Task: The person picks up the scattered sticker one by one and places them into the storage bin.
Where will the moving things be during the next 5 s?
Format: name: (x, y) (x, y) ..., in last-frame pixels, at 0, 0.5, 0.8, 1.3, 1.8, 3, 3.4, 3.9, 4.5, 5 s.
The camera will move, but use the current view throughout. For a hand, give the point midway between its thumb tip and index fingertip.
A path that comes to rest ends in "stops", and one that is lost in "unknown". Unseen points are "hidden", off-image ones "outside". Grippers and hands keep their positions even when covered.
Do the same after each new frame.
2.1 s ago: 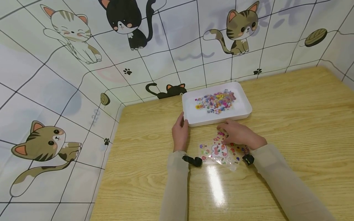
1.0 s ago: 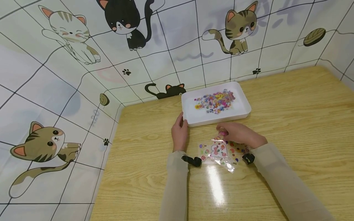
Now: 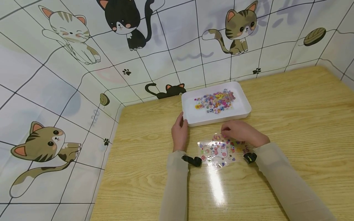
clear sheet of small colorful stickers: (216, 150) (215, 146) (213, 141) (213, 133) (214, 131) (216, 107) (216, 103) stops
right hand: (225, 134) (224, 130) (222, 126) (224, 118) (226, 117) (234, 104) (234, 103) (234, 101) (237, 99) (238, 99)

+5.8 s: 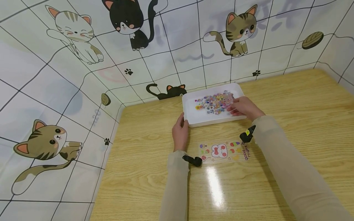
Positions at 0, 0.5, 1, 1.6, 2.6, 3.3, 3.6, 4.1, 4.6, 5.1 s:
right hand: (235, 103) (235, 103) (236, 102) (236, 101) (234, 103) (238, 116) (239, 120) (240, 129) (240, 137) (240, 140)

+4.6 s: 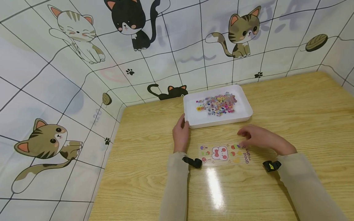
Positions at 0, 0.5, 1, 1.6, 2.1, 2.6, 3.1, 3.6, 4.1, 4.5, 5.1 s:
clear sticker sheet with white bunny: (223, 153) (223, 153) (223, 150) (223, 148) (222, 148) (222, 148) (222, 147) (221, 145) (222, 143) (224, 138) (221, 142)

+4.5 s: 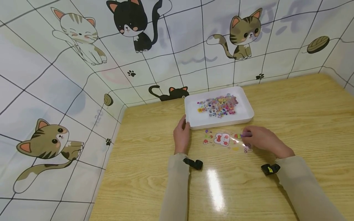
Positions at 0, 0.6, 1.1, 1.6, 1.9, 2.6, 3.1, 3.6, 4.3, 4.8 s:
clear sticker sheet with white bunny: (225, 140) (222, 143) (217, 138) (216, 133) (217, 133) (217, 134) (217, 134) (216, 134) (216, 134) (217, 131)
right hand: (245, 139) (241, 139) (240, 137) (240, 136) (241, 136) (239, 134) (239, 134) (238, 132) (240, 130) (242, 127)

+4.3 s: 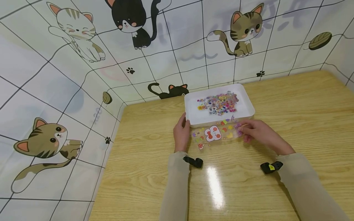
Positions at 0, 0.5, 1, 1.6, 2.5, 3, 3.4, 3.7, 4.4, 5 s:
clear sticker sheet with white bunny: (216, 133) (217, 129) (216, 125) (214, 115) (214, 106) (214, 104) (214, 101) (216, 102) stops
right hand: (241, 128) (242, 125) (242, 121) (241, 112) (239, 106) (238, 103) stops

